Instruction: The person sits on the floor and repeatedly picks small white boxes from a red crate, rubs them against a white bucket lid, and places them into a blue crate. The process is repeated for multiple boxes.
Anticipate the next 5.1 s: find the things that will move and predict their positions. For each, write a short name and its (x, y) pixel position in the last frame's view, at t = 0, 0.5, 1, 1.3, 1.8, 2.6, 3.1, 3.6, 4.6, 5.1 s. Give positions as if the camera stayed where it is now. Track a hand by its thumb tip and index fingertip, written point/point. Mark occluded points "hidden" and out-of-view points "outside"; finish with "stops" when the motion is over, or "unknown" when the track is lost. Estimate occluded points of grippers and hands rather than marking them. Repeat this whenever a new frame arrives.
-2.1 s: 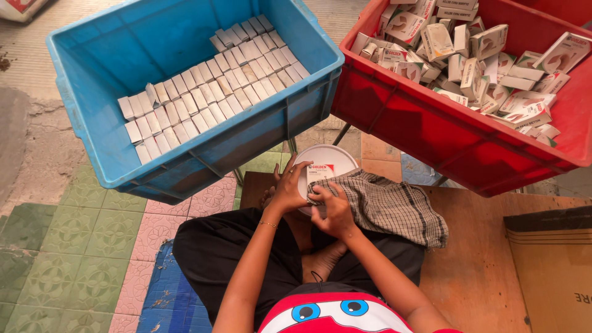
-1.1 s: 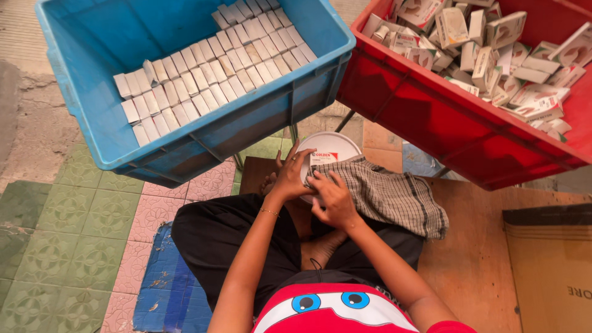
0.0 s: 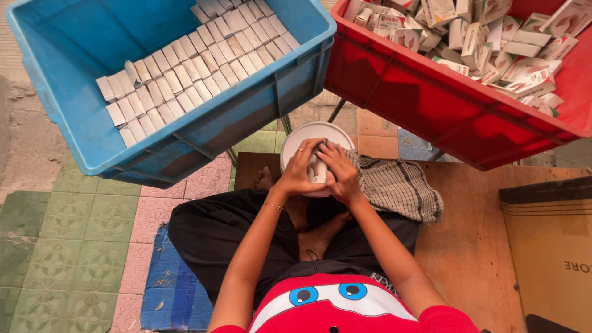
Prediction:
small white printed box: (319, 169) (308, 151) (307, 165) (313, 161) (311, 141) (303, 157) (317, 142) (312, 157) (314, 155) (315, 147)
left hand: (327, 186)/(324, 139) (313, 185)/(308, 140) (310, 185)/(303, 141) (321, 179)/(314, 134) (314, 176)/(309, 132) (304, 184)/(295, 138) (312, 170)/(309, 136) (316, 176)/(309, 136) stops
right hand: (328, 172)/(317, 153) (313, 205)/(302, 178) (317, 165)/(301, 149) (323, 168)/(309, 150) (313, 183)/(301, 168) (306, 179)/(304, 160) (301, 184)/(300, 167) (314, 162)/(313, 144) (317, 166)/(317, 143) (306, 184)/(310, 161)

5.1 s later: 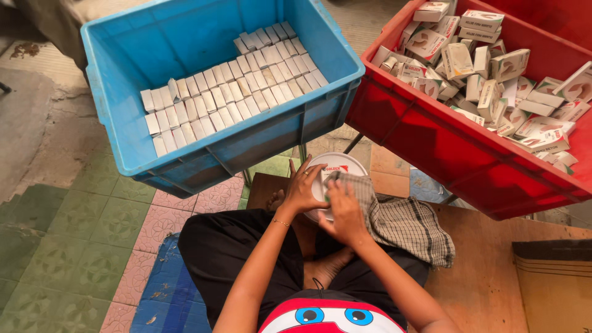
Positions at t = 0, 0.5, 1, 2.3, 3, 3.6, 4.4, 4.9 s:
right hand: (319, 212)/(326, 190) (329, 198)/(336, 178) (322, 204)/(328, 185) (327, 205)/(333, 185) (319, 217)/(324, 193) (320, 207)/(327, 184) (336, 194)/(346, 174) (323, 208)/(330, 184)

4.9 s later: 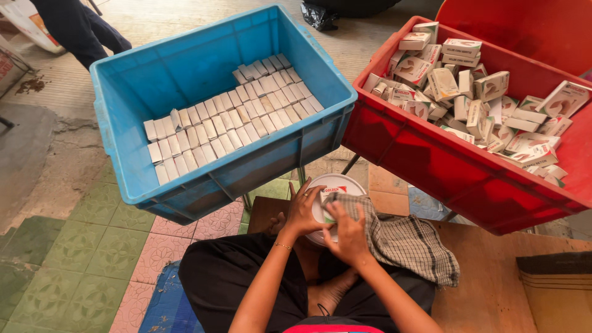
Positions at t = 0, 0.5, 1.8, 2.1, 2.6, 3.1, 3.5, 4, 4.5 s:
right hand: (323, 230)/(329, 206) (327, 224)/(333, 202) (329, 220)/(335, 198) (324, 228)/(326, 206) (330, 214)/(338, 193) (323, 222)/(327, 203) stops

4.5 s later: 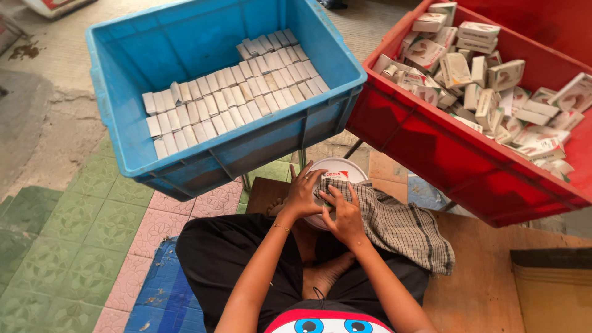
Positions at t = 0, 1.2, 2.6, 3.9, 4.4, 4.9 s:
small white printed box: (333, 179) (331, 190) (333, 182) (329, 191) (329, 193) (336, 177)
right hand: (323, 209)/(327, 189) (332, 197)/(340, 178) (323, 208)/(328, 189) (325, 203)/(332, 184) (324, 206)/(331, 185) (318, 216)/(324, 193)

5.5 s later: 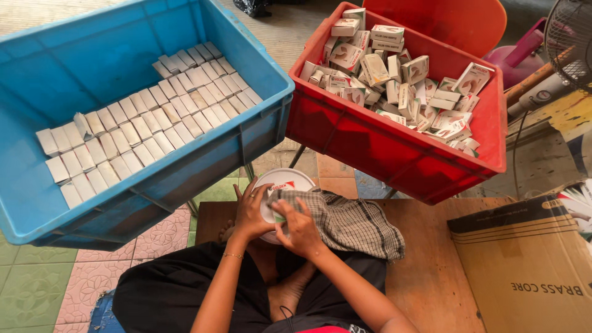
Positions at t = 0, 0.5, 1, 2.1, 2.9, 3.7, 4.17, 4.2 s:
small white printed box: (279, 196) (278, 202) (279, 190) (278, 200) (286, 209) (285, 213) (280, 198) (281, 211)
left hand: (282, 226)/(273, 185) (282, 224)/(272, 185) (281, 223)/(273, 184) (279, 226)/(270, 185) (289, 228)/(282, 182) (288, 229)/(285, 183) (282, 232)/(280, 185) (283, 231)/(280, 185)
right hand: (276, 226)/(276, 203) (279, 206)/(283, 185) (268, 230)/(270, 203) (290, 227)/(283, 211) (294, 215)/(287, 202) (291, 225)/(283, 202) (289, 230)/(277, 212) (290, 222)/(279, 204)

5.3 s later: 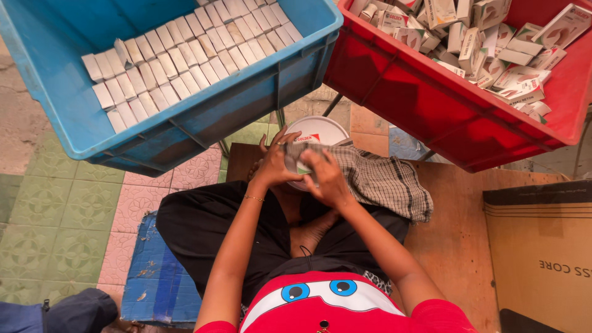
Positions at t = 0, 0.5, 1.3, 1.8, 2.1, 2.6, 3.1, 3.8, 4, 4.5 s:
small white printed box: (306, 148) (303, 157) (307, 148) (309, 143) (310, 144) (310, 153) (310, 141) (322, 161) (323, 154) (313, 140)
left hand: (305, 179)/(300, 135) (302, 177)/(299, 136) (307, 182)/(303, 136) (300, 177)/(304, 131) (300, 177)/(303, 131) (301, 179)/(304, 131) (300, 178)/(304, 131) (323, 182)/(326, 131) (324, 176)/(325, 131) (319, 174)/(313, 128)
right hand: (303, 176)/(304, 153) (300, 171)/(302, 144) (296, 173)/(298, 149) (301, 180)/(294, 160) (297, 199)/(296, 164) (316, 160)/(322, 141) (294, 188)/(293, 166) (332, 163)/(335, 157) (352, 156)/(360, 146) (318, 193)/(306, 168)

